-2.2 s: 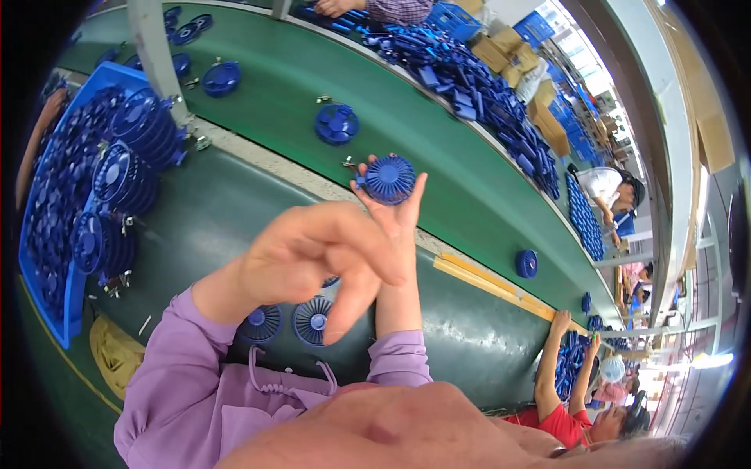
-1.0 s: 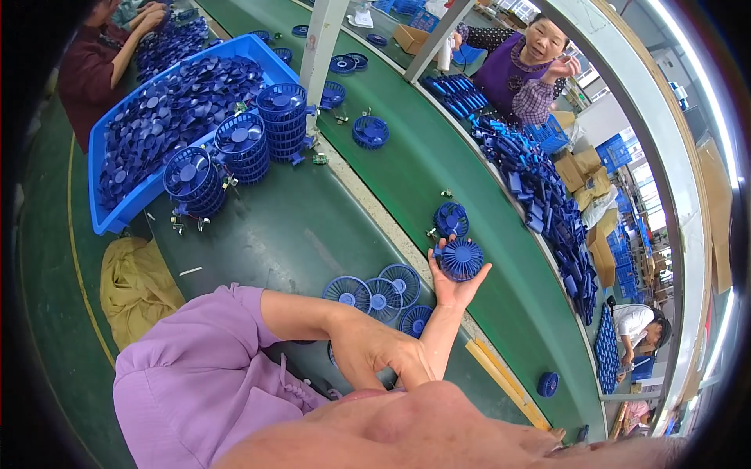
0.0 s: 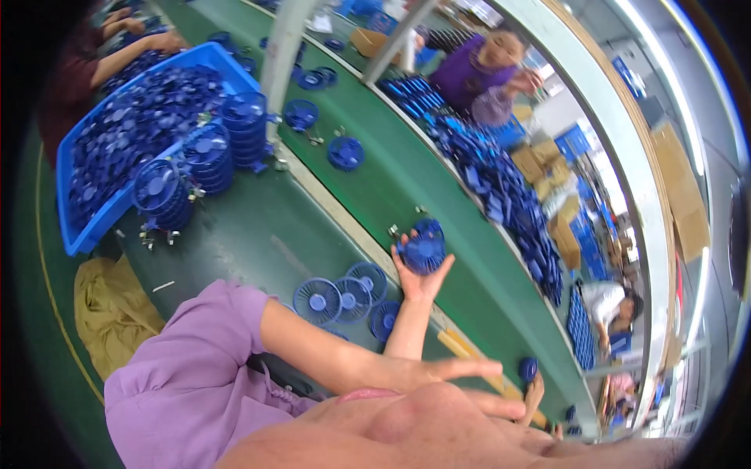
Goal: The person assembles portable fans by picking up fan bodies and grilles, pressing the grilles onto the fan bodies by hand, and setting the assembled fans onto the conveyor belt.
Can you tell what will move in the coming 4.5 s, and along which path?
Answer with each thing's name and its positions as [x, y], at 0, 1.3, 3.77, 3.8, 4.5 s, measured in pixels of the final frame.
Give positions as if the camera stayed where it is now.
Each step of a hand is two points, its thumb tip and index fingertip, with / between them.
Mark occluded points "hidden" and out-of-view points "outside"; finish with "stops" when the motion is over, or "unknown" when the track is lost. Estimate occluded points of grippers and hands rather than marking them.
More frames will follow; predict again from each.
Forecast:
blue fan with grille: [424, 253] [499, 323] stops
blue fan body: [428, 230] [390, 239] [387, 240] [375, 236] [325, 200]
blue fan body: [345, 152] [345, 152] [345, 152] [345, 152] [415, 219]
left hand: [452, 429]/[496, 434] [384, 205]/[399, 221] [378, 222]/[382, 221] [371, 214]/[379, 216] [302, 176]/[324, 183]
right hand: [454, 255]/[426, 231] [398, 287]/[434, 242] [377, 247]/[403, 224] [362, 249]/[389, 218] [410, 222]/[420, 208]

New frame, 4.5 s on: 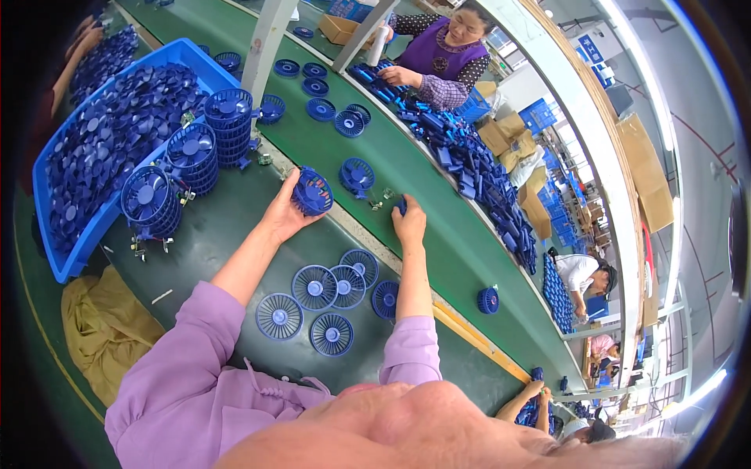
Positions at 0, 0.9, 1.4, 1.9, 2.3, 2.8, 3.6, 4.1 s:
blue fan body: [312, 192] [325, 212] [299, 178] [302, 175] [344, 231] [338, 225] [325, 207] [328, 211]
blue fan body: [401, 206] [403, 191] [345, 176] [254, 201] stops
round blue fan grille: [358, 115] [358, 115] [358, 115] [358, 115] [385, 142] [388, 179] [395, 249] hidden
round blue fan grille: [349, 123] [349, 123] [349, 123] [349, 123] [379, 157] [385, 152] [372, 225] hidden
round blue fan grille: [320, 109] [320, 109] [320, 109] [320, 109] [320, 109] [320, 109] [343, 232] [329, 251]
round blue fan grille: [315, 87] [315, 87] [315, 87] [315, 87] [315, 87] [315, 87] [315, 87] [363, 113]
left hand: [292, 171]/[312, 176] [305, 188]/[329, 195] [265, 154]/[314, 154] [262, 151]/[315, 149] [324, 205]/[352, 208] [322, 202]/[345, 206] [303, 189]/[328, 187] [307, 195]/[332, 192]
right hand: [393, 209]/[402, 195] [387, 195]/[411, 181] [330, 193]/[351, 167] [322, 177]/[330, 155] [363, 143]/[393, 130] [371, 157]/[384, 149] [371, 238]/[368, 229] [356, 115]/[370, 113]

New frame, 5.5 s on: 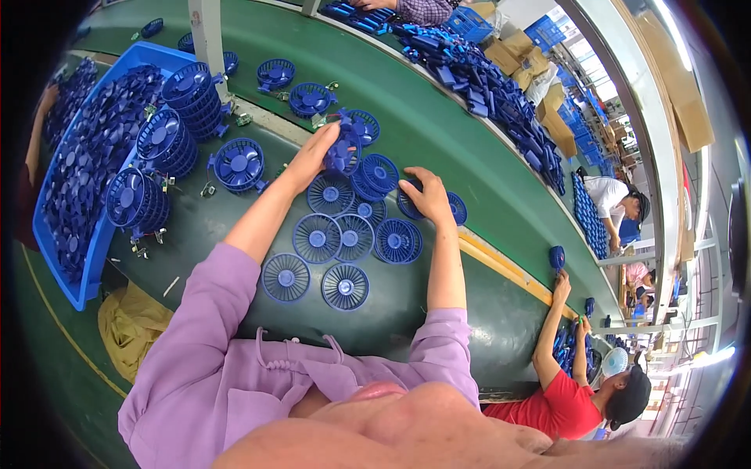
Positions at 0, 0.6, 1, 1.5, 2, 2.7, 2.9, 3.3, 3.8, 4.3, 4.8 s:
blue fan body: [341, 150] [360, 198] [423, 313] [534, 149] [609, 142] [572, 189] [648, 234] [482, 178] [533, 231] stops
blue fan body: [360, 127] [340, 143] [321, 158] [280, 193] stops
blue fan body: [310, 100] [310, 100] [310, 100] [310, 100] [310, 100] [310, 100] [310, 100] [310, 100] [310, 100] [343, 123] [284, 130]
blue fan body: [276, 74] [276, 74] [276, 74] [276, 74] [276, 74] [276, 74] [276, 74] [276, 74] [334, 115] [293, 132] [258, 150]
round blue fan grille: [453, 209] [432, 206] [418, 183] [366, 164] [365, 150] [372, 155] [374, 156] hidden hidden hidden hidden
left hand: [332, 126]/[348, 125] [340, 137]/[336, 147] [309, 133]/[332, 136] [344, 133]/[365, 138] [355, 154]/[351, 134] [355, 165]/[349, 134] [363, 166]/[357, 137] [379, 140]/[379, 118] [354, 127]/[349, 123] [325, 104]/[321, 100] [264, 110]/[254, 110]
right hand: [401, 183]/[409, 169] [420, 206]/[432, 188] [424, 172]/[429, 154] [340, 184]/[358, 143] [378, 159]/[361, 132] [383, 172]/[362, 135] [381, 161]/[361, 137] [435, 165]/[459, 157] [365, 204]/[379, 169] [367, 193]/[378, 169] [369, 190]/[379, 167]

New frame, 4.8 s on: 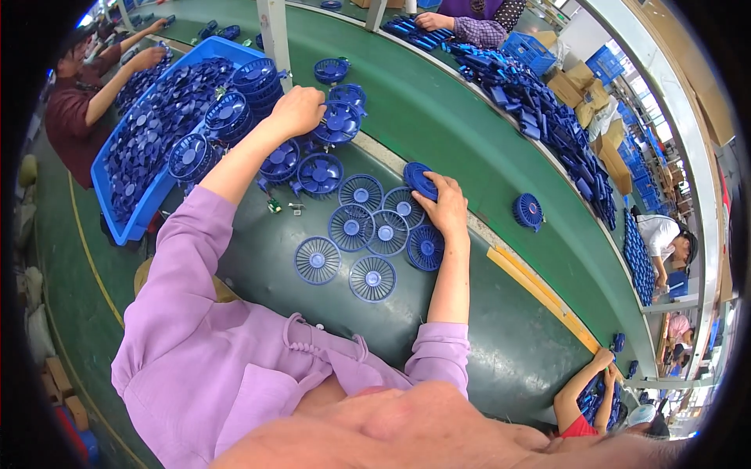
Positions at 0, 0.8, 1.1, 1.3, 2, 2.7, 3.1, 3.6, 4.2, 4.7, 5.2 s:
blue fan body: [336, 124] [412, 155] [400, 155] [407, 156] [412, 153] [421, 153] [436, 144] [501, 193] stops
blue fan body: [310, 138] [290, 127] stops
blue fan body: [347, 98] [347, 98] [347, 98] [347, 98] [347, 98] [347, 98] [347, 98] [423, 148] [408, 139] [386, 156] [426, 149]
round blue fan grille: [421, 182] [422, 167] [401, 166] [403, 169] [415, 166] [420, 165] [429, 151] hidden hidden hidden hidden
round blue fan grille: [419, 183] [419, 183] [419, 183] [419, 183] hidden hidden hidden [421, 185] [440, 162] [409, 160] [450, 150]
left hand: [321, 108]/[313, 107] [386, 146]/[396, 153] [385, 144]/[405, 152] [383, 147]/[401, 151] [411, 155]/[411, 140] [420, 153]/[423, 141] [422, 154]/[424, 136] [413, 140]/[405, 131] [399, 120]/[405, 127] [396, 132]/[411, 134] [450, 160]/[450, 133]
right hand: [413, 194]/[425, 173] [417, 169]/[440, 145] [384, 180]/[413, 144] [388, 187]/[411, 145] [430, 169]/[414, 145] [436, 162]/[415, 149] [431, 161]/[423, 144] [414, 182]/[444, 160] [444, 160]/[439, 153] [393, 176]/[419, 136] [465, 160]/[442, 148]

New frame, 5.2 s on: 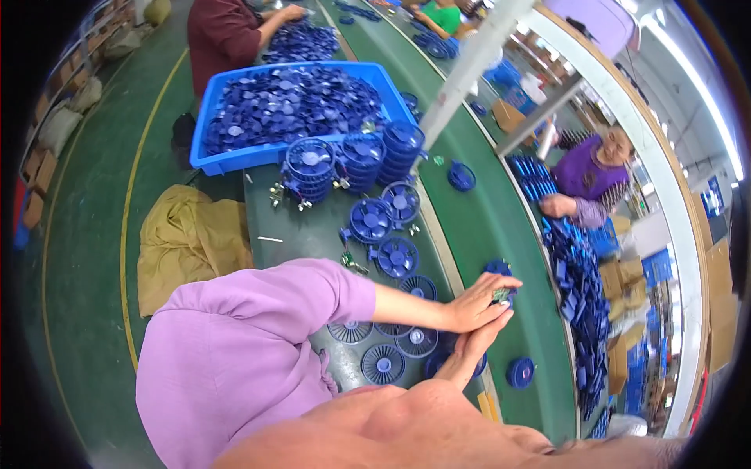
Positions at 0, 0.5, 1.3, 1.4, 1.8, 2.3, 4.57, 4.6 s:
blue fan body: [502, 295] [533, 349] stops
blue fan body: [498, 271] [497, 278] [474, 295] [468, 286] [469, 288] [486, 302] [536, 410] [536, 410]
blue fan body: [461, 176] [461, 176] [461, 176] [461, 176] [461, 176] [461, 176] [483, 300] [483, 302]
round blue fan grille: [478, 346] [478, 346] [487, 304] [481, 295] [470, 290] [487, 305] hidden hidden
left hand: [501, 305]/[513, 283] [490, 267]/[490, 254] [469, 265]/[479, 271] [464, 260]/[475, 269] [457, 260]/[468, 267] [481, 290]/[488, 273] [455, 289]/[462, 271] [456, 294]/[464, 273]
right hand: [509, 310]/[495, 289] [465, 360]/[494, 351] [479, 298]/[491, 298] [473, 294]/[497, 286] [445, 290]/[480, 275] [497, 301]/[488, 285] [468, 297]/[465, 272] [473, 299]/[465, 271]

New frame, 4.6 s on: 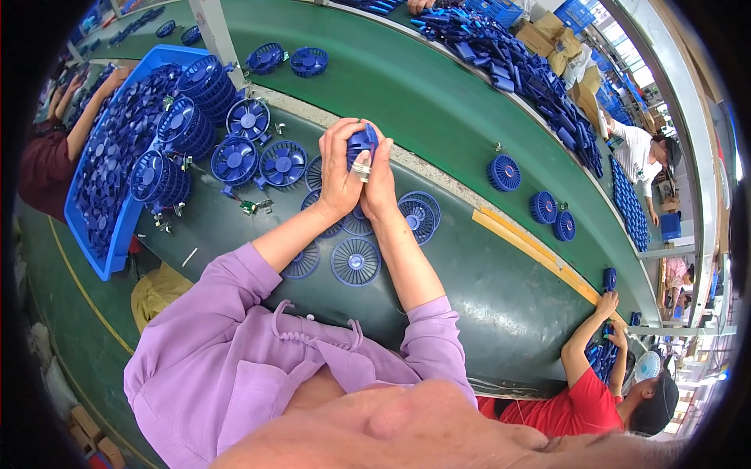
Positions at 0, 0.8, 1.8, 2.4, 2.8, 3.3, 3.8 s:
blue fan body: [361, 145] [454, 138] [464, 186] stops
blue fan body: [309, 61] [323, 66] [365, 142] [344, 156] [348, 151] [358, 138] [371, 126]
round blue fan grille: [417, 217] [417, 217] [390, 147] [354, 154] [360, 146] [368, 140] [380, 126]
left hand: [363, 150]/[356, 125] [342, 80]/[326, 61] [355, 120]/[375, 119] [342, 123]/[364, 131] [347, 134]/[352, 122] [346, 128]/[363, 117] [375, 132]/[376, 115]
right hand: [385, 141]/[361, 121] [449, 159]/[473, 142] [391, 140]/[402, 123] [337, 173]/[352, 120] [363, 156]/[366, 118] [349, 160]/[375, 117] [388, 137]/[383, 115]

